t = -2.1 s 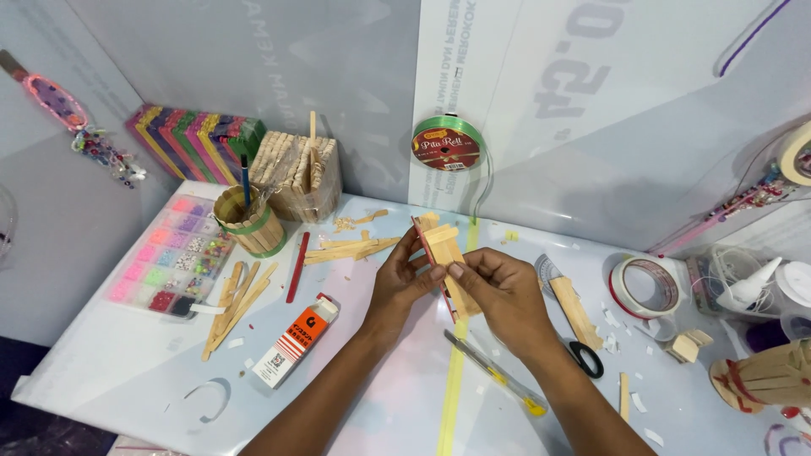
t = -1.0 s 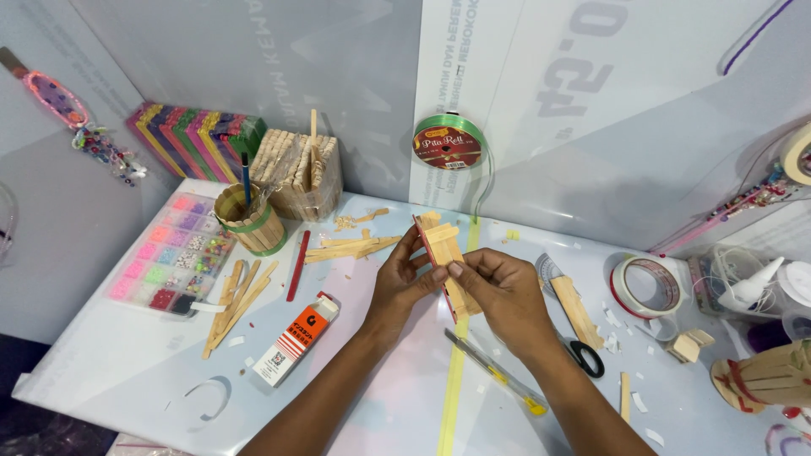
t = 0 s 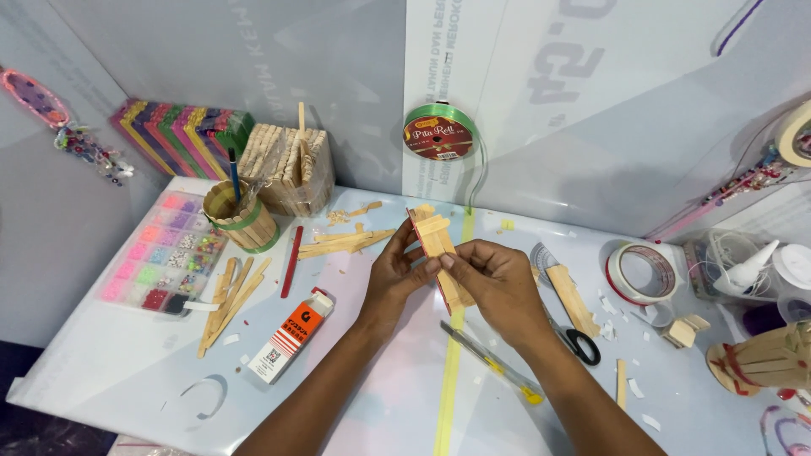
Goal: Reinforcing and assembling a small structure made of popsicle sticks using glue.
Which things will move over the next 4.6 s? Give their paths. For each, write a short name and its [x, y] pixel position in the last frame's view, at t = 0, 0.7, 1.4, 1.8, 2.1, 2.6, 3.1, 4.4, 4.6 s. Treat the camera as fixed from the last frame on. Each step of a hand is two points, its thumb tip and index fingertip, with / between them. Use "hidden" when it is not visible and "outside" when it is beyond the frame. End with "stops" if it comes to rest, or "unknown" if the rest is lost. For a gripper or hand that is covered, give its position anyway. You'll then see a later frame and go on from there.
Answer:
popsicle stick tray structure: [440, 256] [439, 256] [439, 256] [439, 255] [439, 255] [438, 253] [438, 253] [453, 270] [451, 271]
left hand: [448, 256]/[417, 213] [446, 255]/[417, 213] [446, 252]/[417, 212] [445, 252]/[416, 212] [447, 253]/[416, 212] [445, 254]/[414, 213] [445, 255]/[413, 213] [461, 280]/[431, 219] [462, 278]/[431, 218]
right hand: [445, 257]/[441, 268] [443, 255]/[437, 265] [444, 254]/[438, 266] [442, 256]/[438, 266] [443, 256]/[439, 267] [444, 257]/[440, 268] [443, 257]/[439, 267] [452, 247]/[449, 246] [453, 245]/[448, 247]

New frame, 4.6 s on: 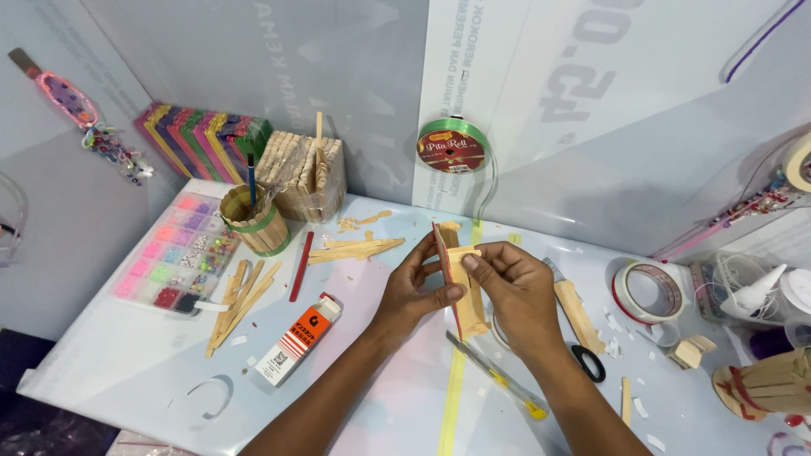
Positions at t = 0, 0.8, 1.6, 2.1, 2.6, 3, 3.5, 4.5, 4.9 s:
left hand: [472, 288]/[442, 229] [473, 288]/[441, 230] [466, 286]/[434, 227] [468, 288]/[430, 219] [465, 307]/[433, 226] [431, 262]/[434, 232] [422, 261]/[435, 252] stops
right hand: [464, 255]/[458, 258] [460, 258]/[455, 259] [463, 259]/[457, 259] [463, 258]/[457, 260] [464, 262]/[459, 263] [455, 264]/[450, 267] [455, 275]/[449, 278] stops

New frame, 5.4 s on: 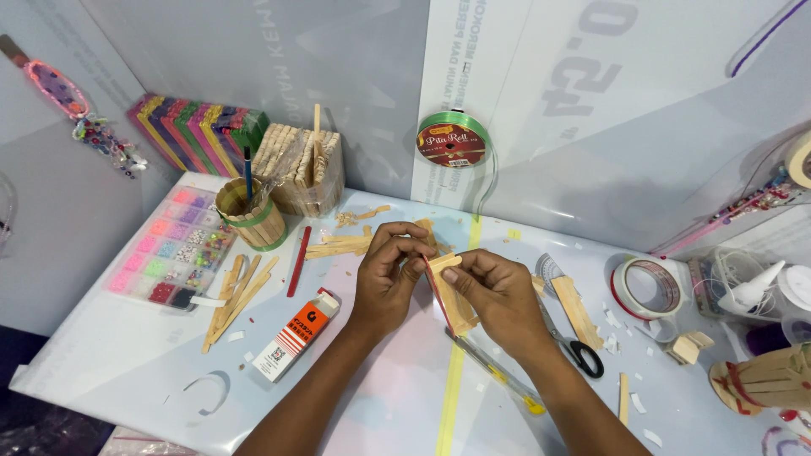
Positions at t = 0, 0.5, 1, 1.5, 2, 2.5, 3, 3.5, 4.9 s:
popsicle stick tray structure: [445, 279] [445, 279] [446, 277] [446, 276] [446, 275] [447, 273] [449, 273] [452, 274] [491, 281]
left hand: [422, 256]/[432, 252] [424, 257]/[433, 254] [424, 254]/[433, 252] [424, 254]/[433, 252] [425, 256]/[434, 255] [424, 255]/[434, 256] [434, 260]/[442, 259] [435, 264]/[443, 262] [414, 249]/[409, 219]
right hand: [449, 272]/[443, 277] [446, 272]/[442, 278] [442, 270]/[439, 279] [440, 272]/[437, 281] [445, 271]/[444, 278] [443, 271]/[443, 271] [442, 275]/[439, 271] [445, 279]/[440, 270] [536, 295]/[533, 287]

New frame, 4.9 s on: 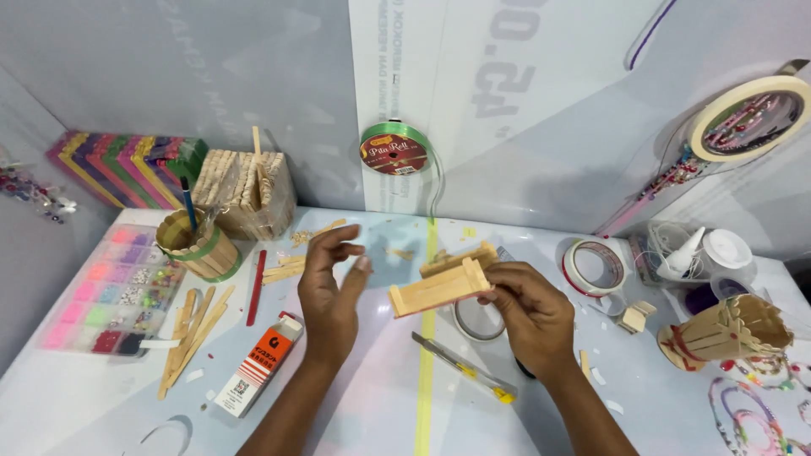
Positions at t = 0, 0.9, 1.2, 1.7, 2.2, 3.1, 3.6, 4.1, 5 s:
popsicle stick tray structure: [444, 281] [444, 298] [444, 298] [441, 299] [442, 295] [455, 298] [457, 296] [461, 286] [452, 264]
left hand: [364, 260]/[356, 232] [444, 315]/[440, 321] [445, 313]/[439, 321] [444, 323]/[439, 321] [452, 325]/[435, 324] [451, 340]/[450, 330] [447, 336]/[450, 334] [447, 325]/[445, 306] [406, 280]/[411, 261]
right hand: [486, 290]/[483, 282] [461, 315]/[455, 307] [461, 316]/[455, 307] [462, 317]/[458, 312] [466, 319]/[457, 310] [468, 320]/[462, 311] [470, 319]/[463, 310] [474, 316]/[463, 309] [491, 304]/[494, 289]

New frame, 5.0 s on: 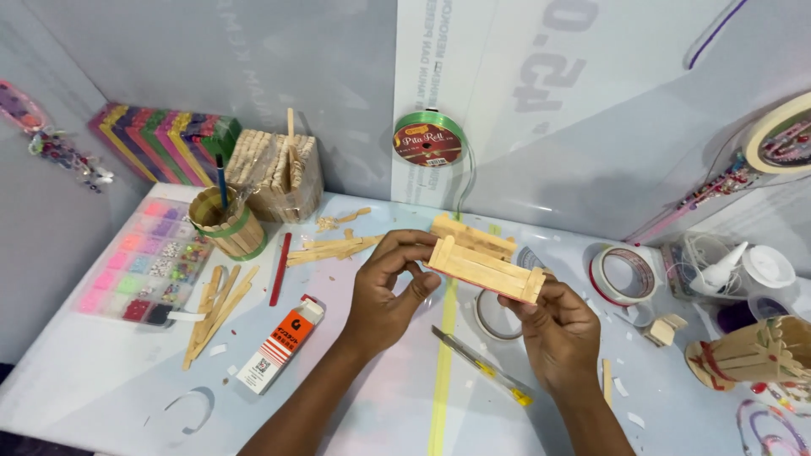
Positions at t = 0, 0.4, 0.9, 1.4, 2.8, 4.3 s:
popsicle stick tray structure: [483, 261] [475, 252] [458, 263] [414, 285] stops
left hand: [438, 274]/[442, 254] [437, 273]/[440, 258] [423, 290]/[417, 282] [379, 331]/[384, 320] [377, 325]/[375, 326] [377, 325]/[377, 325]
right hand: [519, 304]/[522, 289] [517, 301]/[506, 293] [493, 301]/[495, 302] [450, 324]/[448, 317] [457, 323]/[454, 321] [456, 320]/[455, 324]

